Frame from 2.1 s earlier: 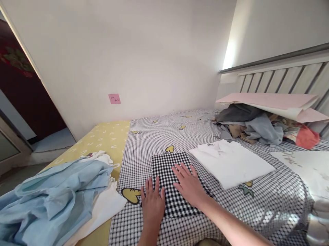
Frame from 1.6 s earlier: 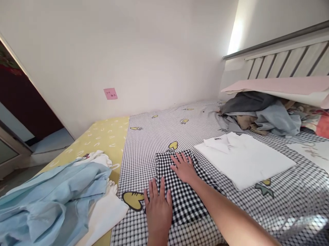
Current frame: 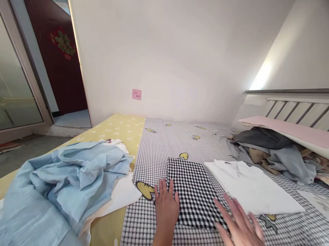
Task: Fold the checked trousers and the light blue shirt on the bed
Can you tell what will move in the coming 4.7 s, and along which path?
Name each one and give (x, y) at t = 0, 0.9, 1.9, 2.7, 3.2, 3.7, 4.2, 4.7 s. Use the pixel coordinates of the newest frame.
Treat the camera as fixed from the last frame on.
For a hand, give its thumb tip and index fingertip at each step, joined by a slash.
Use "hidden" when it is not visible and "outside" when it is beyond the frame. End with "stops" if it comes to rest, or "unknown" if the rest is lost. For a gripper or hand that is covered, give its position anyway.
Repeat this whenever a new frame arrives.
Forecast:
black-and-white checked trousers: (194, 193) (194, 193) (194, 193) (206, 190) outside (180, 204) (184, 204) (181, 203)
left hand: (176, 193)/(172, 180) (174, 193)/(170, 181) (168, 191)/(165, 184) (184, 207)/(194, 204) outside (158, 211)/(158, 210) (163, 217)/(150, 209) (161, 220)/(150, 210)

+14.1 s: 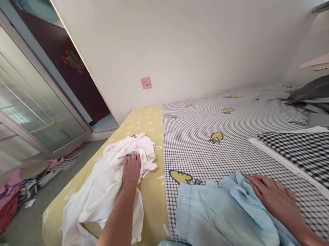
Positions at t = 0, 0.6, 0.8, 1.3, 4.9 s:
light blue shirt: (231, 217) (223, 232) (221, 229) (233, 244) outside
white garment with dark red print: (108, 183) (112, 187) (118, 184) stops
left hand: (134, 160)/(136, 158) (148, 182)/(149, 170) (169, 192)/(170, 183) (203, 213)/(198, 208) outside
right hand: (248, 181)/(241, 176) (249, 179)/(241, 174) (249, 177)/(242, 173) (251, 176)/(242, 172) outside

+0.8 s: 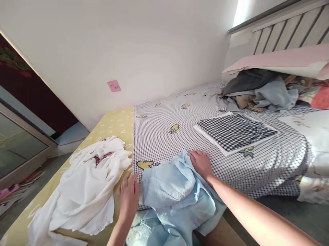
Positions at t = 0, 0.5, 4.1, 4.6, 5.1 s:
light blue shirt: (175, 195) (178, 200) (199, 218) (191, 226) (198, 221)
left hand: (135, 181)/(137, 174) (159, 187)/(158, 186) (174, 236)/(175, 236) unknown
right hand: (190, 154)/(188, 153) (191, 153)/(188, 152) (220, 191)/(228, 208) (228, 196)/(234, 204) (233, 176)/(238, 173)

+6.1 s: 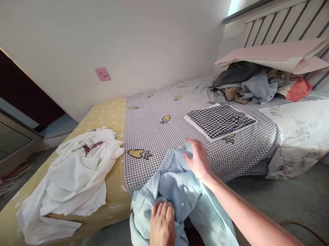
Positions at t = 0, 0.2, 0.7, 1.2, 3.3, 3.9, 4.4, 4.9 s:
light blue shirt: (177, 195) (176, 194) (179, 198) (185, 192) (185, 199) (183, 210) (187, 201) (191, 201)
left hand: (165, 210)/(174, 210) (166, 208)/(174, 205) (151, 185)/(141, 178) (151, 194)/(150, 189) (153, 189)/(156, 185) (165, 193)/(155, 178) (155, 192)/(158, 188) (147, 194)/(149, 189)
right hand: (185, 151)/(185, 139) (174, 158)/(172, 144) (181, 157)/(184, 156) unknown

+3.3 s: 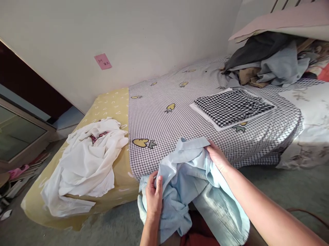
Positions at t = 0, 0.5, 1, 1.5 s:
light blue shirt: (189, 186) (187, 196) (191, 188) (195, 188)
left hand: (158, 176)/(161, 172) (169, 180)/(159, 166) (159, 179)/(163, 175) (152, 180)/(154, 176)
right hand: (201, 142)/(198, 140) (192, 179)/(182, 171) (214, 158)/(210, 148) (231, 153)/(235, 143)

